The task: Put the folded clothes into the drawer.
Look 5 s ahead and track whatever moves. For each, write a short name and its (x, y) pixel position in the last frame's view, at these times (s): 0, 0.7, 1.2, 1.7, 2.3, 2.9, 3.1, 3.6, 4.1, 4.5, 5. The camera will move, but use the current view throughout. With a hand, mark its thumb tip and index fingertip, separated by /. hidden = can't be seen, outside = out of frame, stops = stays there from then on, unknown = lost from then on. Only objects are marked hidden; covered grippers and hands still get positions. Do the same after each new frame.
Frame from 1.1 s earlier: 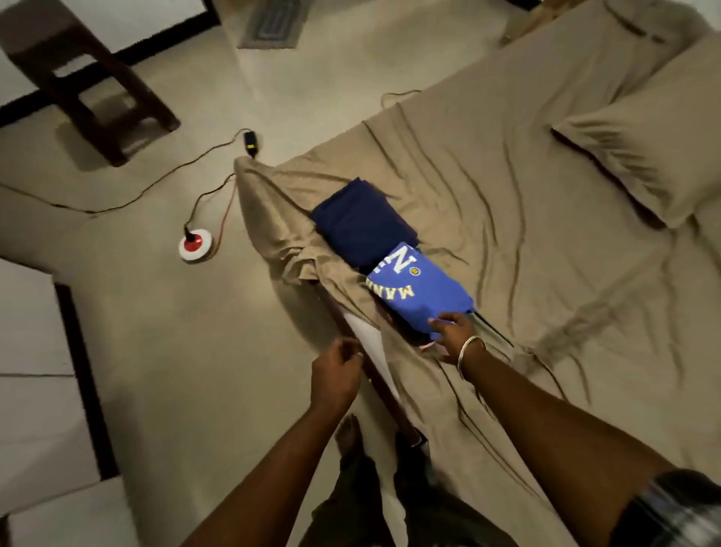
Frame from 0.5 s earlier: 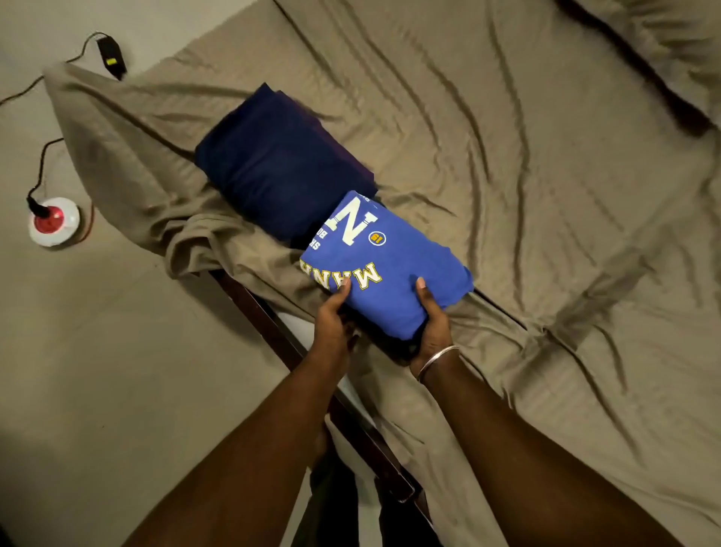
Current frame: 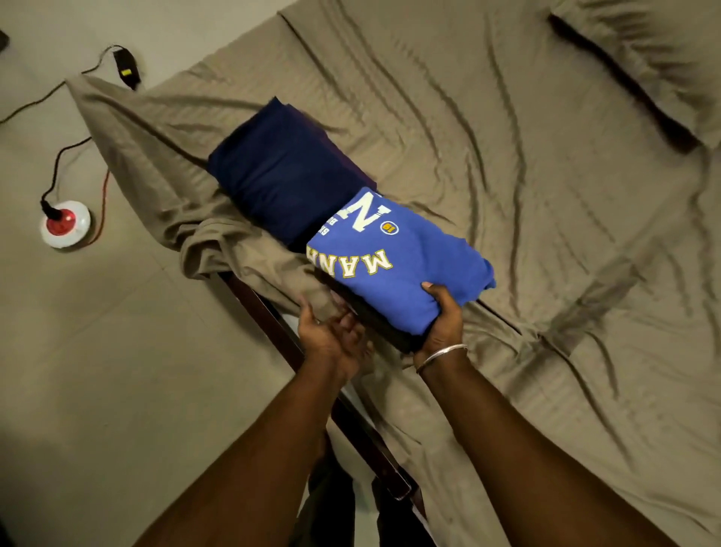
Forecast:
folded blue printed shirt stack: (397, 265) hidden hidden hidden outside outside outside outside stops

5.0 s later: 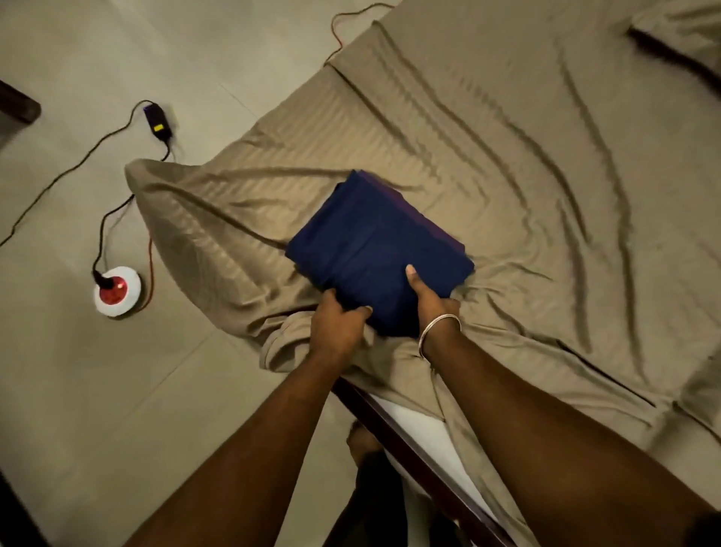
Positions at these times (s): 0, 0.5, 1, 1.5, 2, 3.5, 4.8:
folded navy clothes stack: (379, 252) (379, 245) (313, 363) hidden hidden outside outside
left hand: (370, 307)/(342, 290) (343, 292)/(357, 296) (150, 471)/(235, 410) unknown
right hand: (406, 266)/(427, 290) (393, 259)/(398, 260) (403, 425)/(363, 386) unknown

